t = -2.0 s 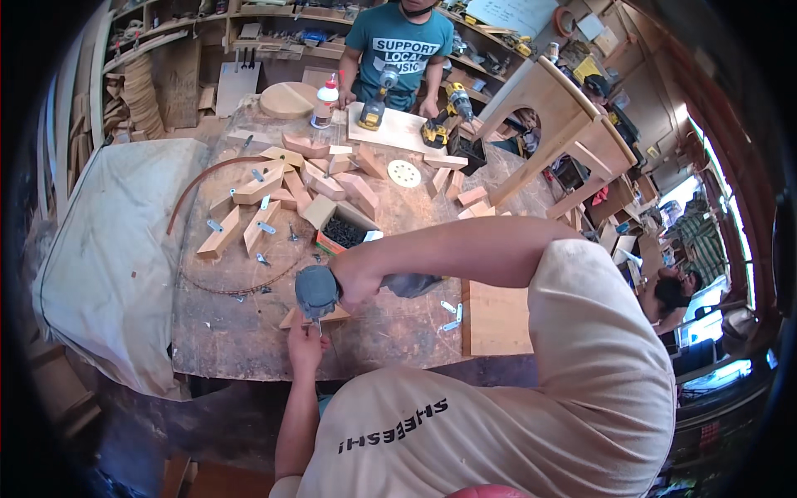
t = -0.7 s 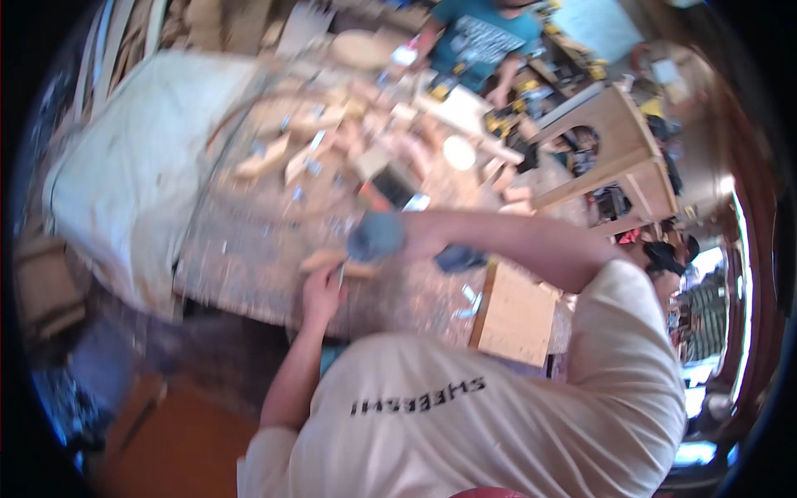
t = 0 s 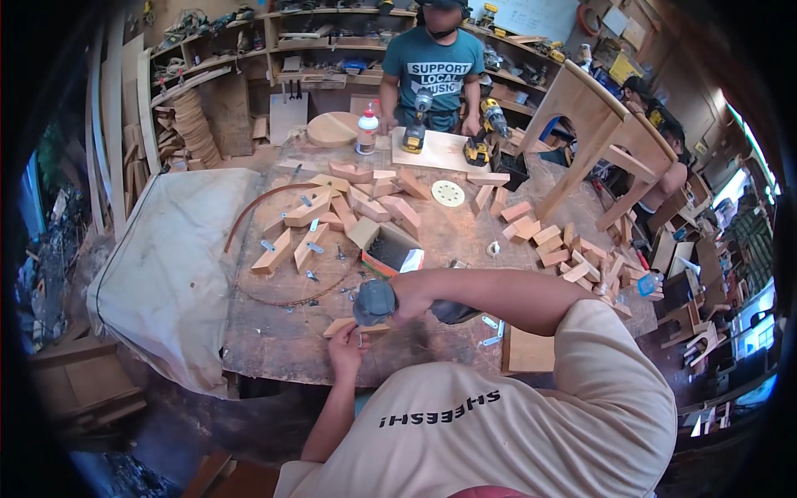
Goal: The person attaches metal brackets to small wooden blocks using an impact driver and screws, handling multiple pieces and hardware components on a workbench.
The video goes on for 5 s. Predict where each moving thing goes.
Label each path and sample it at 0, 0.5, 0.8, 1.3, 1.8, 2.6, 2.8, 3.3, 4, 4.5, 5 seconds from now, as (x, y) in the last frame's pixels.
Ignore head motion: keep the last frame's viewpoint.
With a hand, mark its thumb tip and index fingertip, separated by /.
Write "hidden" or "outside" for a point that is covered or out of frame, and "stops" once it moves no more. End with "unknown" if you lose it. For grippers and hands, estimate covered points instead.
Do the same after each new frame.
grey cordless impact driver: (376, 301) (383, 300) (389, 300) (392, 309) (373, 313) (368, 304) (367, 301) (375, 310) (388, 314) stops
angle-cut wooden block: (354, 327) (353, 328) (354, 327) (349, 327) (326, 330) hidden hidden hidden (343, 326) stops
left hand: (354, 329)/(356, 319) (355, 328)/(356, 321) (355, 333)/(357, 320) (355, 334)/(356, 323) (343, 333)/(344, 326) (337, 320)/(334, 316) (325, 318)/(325, 312) (346, 330)/(343, 320) (350, 331)/(353, 320) stops
right hand: (401, 319)/(404, 313) (400, 317)/(399, 311) (404, 316)/(399, 304) (412, 323)/(402, 311) (395, 335)/(391, 324) (394, 329)/(393, 321) (388, 325)/(386, 319) (392, 331)/(388, 321) (408, 327)/(402, 318) (411, 326)/(402, 316) (409, 325)/(408, 320)

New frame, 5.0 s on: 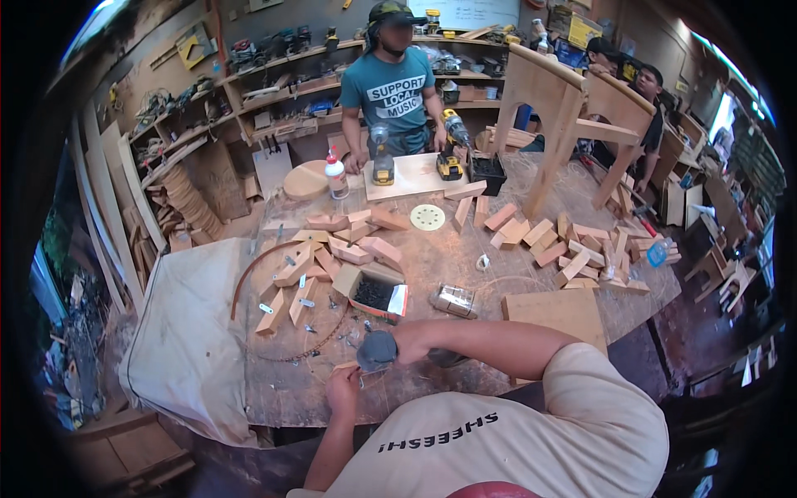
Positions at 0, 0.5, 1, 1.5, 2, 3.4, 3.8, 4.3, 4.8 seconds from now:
grey cordless impact driver: (377, 350) (379, 349) (381, 353) (377, 359) (370, 369) (371, 358) (372, 354) stops
left hand: (356, 371)/(355, 365) (355, 369)/(355, 364) (362, 370)/(360, 364) (365, 369)/(363, 365) (363, 369)/(362, 365) (363, 367)/(361, 360) (361, 369)/(353, 366) (371, 379)/(380, 383) (375, 377)/(382, 384)
right hand: (401, 360)/(401, 354) (400, 362)/(397, 357) (396, 372)/(400, 364) (393, 378)/(400, 368) (387, 384)/(396, 371) (385, 375)/(393, 362) (382, 372)/(381, 355) (386, 369)/(381, 351) (387, 363)/(380, 347)

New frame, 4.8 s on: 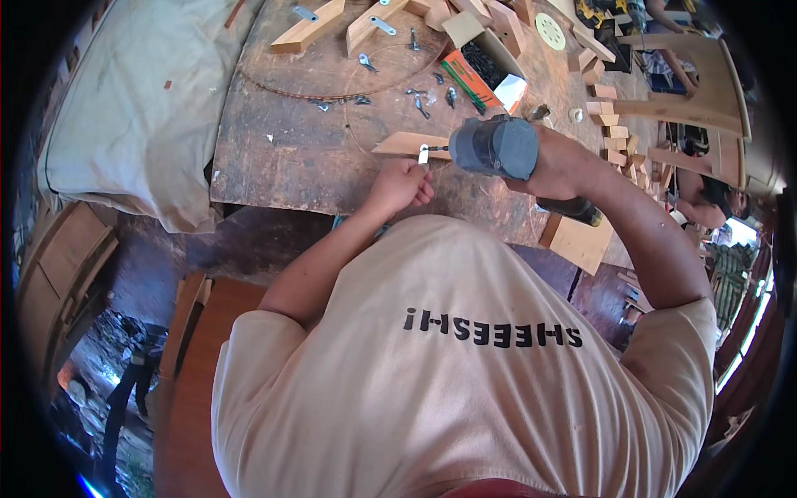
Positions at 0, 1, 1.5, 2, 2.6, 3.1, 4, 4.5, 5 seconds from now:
grey cordless impact driver: (494, 147) (487, 146) (480, 142) (477, 147) (508, 140) (558, 192) (565, 210) (560, 198) (565, 213)
angle-cut wooden block: (411, 146) (411, 146) (410, 146) (408, 147) (418, 144) (446, 133) outside outside hidden
flat metal bracket: (423, 154) (428, 156) (428, 156) (428, 158) (426, 153) (405, 151) hidden hidden hidden
left hand: (424, 165)/(427, 177) (427, 167)/(432, 180) (428, 167)/(433, 180) (428, 168)/(433, 181) (427, 162)/(432, 174) (412, 133)/(414, 155) outside (418, 140)/(413, 144) (442, 186)/(435, 193)
right hand: (509, 178)/(500, 149) (518, 171)/(505, 151) (512, 169)/(500, 143) (505, 161)/(502, 141) (527, 166)/(519, 142) (519, 196)/(528, 175) (509, 197)/(515, 183) (510, 197)/(521, 164) (587, 120)/(593, 111)

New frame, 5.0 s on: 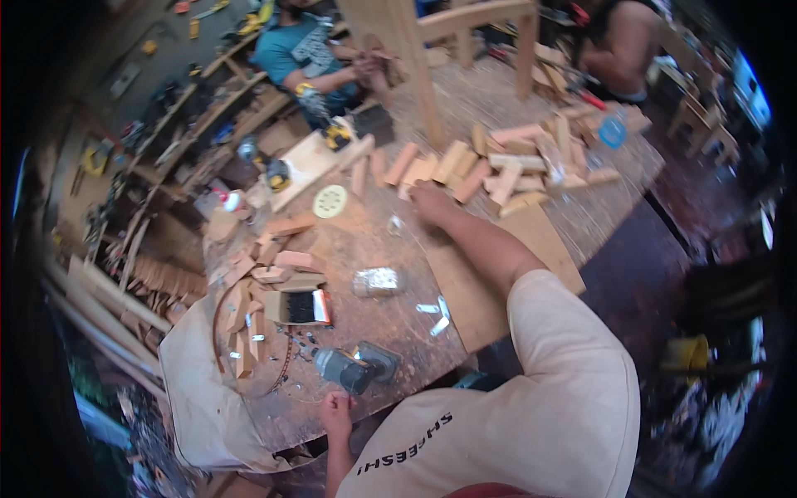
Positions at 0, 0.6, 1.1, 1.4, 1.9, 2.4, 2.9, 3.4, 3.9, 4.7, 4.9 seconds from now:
angle-cut wooden block: (423, 172) (438, 185) (415, 228) (411, 220) (417, 221) (297, 420) (344, 406) (338, 370) (319, 380) (320, 387) (316, 386)
left hand: (342, 388)/(347, 393) (323, 399)/(328, 402) (291, 343)/(296, 349) (300, 366)/(306, 372) (298, 383)/(302, 387) (304, 410)/(322, 397) (346, 393)/(359, 384) (339, 365)/(330, 352) (319, 370)/(318, 370) (321, 388)/(316, 387) (316, 392)/(305, 391)
right hand: (416, 205)/(412, 190) (428, 188)/(432, 187) (423, 249)/(424, 225) (409, 254)/(407, 229) (414, 237)/(422, 211) (328, 444)/(307, 423) (364, 435)/(349, 411) (513, 395)/(515, 390) (537, 394)/(541, 388) (463, 346)/(472, 349) (428, 311)/(430, 307)

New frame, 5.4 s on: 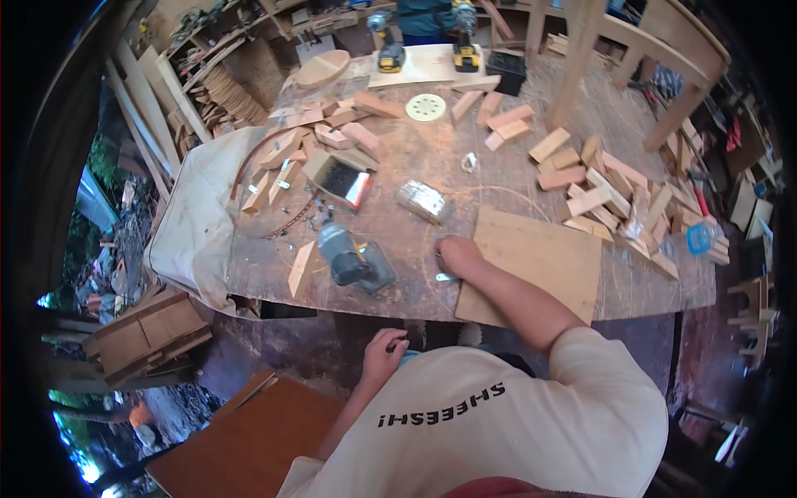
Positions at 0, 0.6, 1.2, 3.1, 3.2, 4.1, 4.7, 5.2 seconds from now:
flat metal bracket: (457, 263) (473, 278) (404, 336) (257, 257) (256, 255) (251, 243) (280, 266) (309, 277)
left hand: (405, 341)/(404, 331) (467, 288)/(472, 288) (409, 340)/(411, 343) (268, 252)/(271, 260) (267, 249)/(270, 257) (263, 247)/(270, 246) (291, 269)/(293, 269) (310, 283)/(305, 263)
right hand: (447, 255)/(445, 252) (479, 275)/(475, 264) (412, 327)/(407, 320) (261, 278)/(262, 275) (259, 278)/(261, 276) (315, 219)/(319, 221) (322, 261)/(328, 255) (324, 282)/(325, 282)

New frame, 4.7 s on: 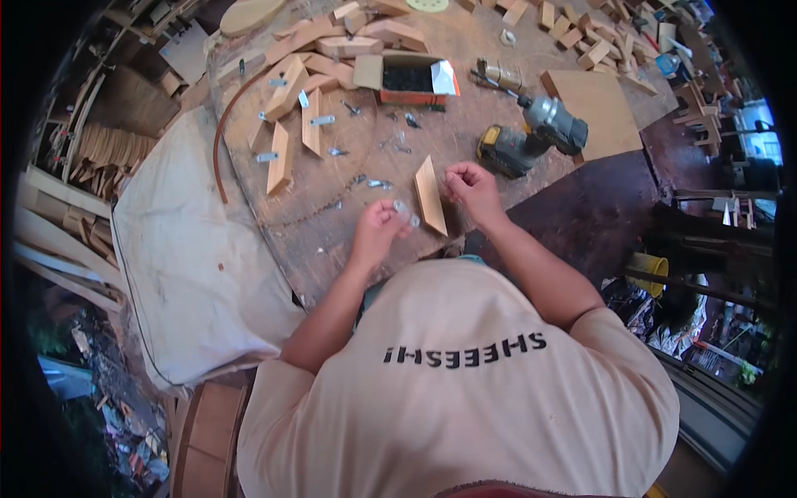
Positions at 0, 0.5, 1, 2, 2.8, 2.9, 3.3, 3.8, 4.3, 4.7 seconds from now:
flat metal bracket: (406, 213) (446, 204) (437, 201) stops
left hand: (403, 215)/(403, 214) (429, 218)/(405, 201) (427, 224)/(409, 195) (417, 151)/(411, 144) (410, 83)/(409, 80) (415, 79)/(412, 76) (417, 75)/(414, 71) (396, 88)/(396, 86) (385, 193)/(384, 190) (406, 164)/(407, 162)
right hand: (445, 177)/(442, 169) (446, 205)/(444, 205) (440, 200)/(441, 200) (439, 191)/(450, 198) (462, 193)/(465, 195) (462, 192)/(465, 194) (458, 189)/(462, 191) (458, 187)/(461, 189) (544, 149)/(552, 139) (516, 160)/(512, 141)

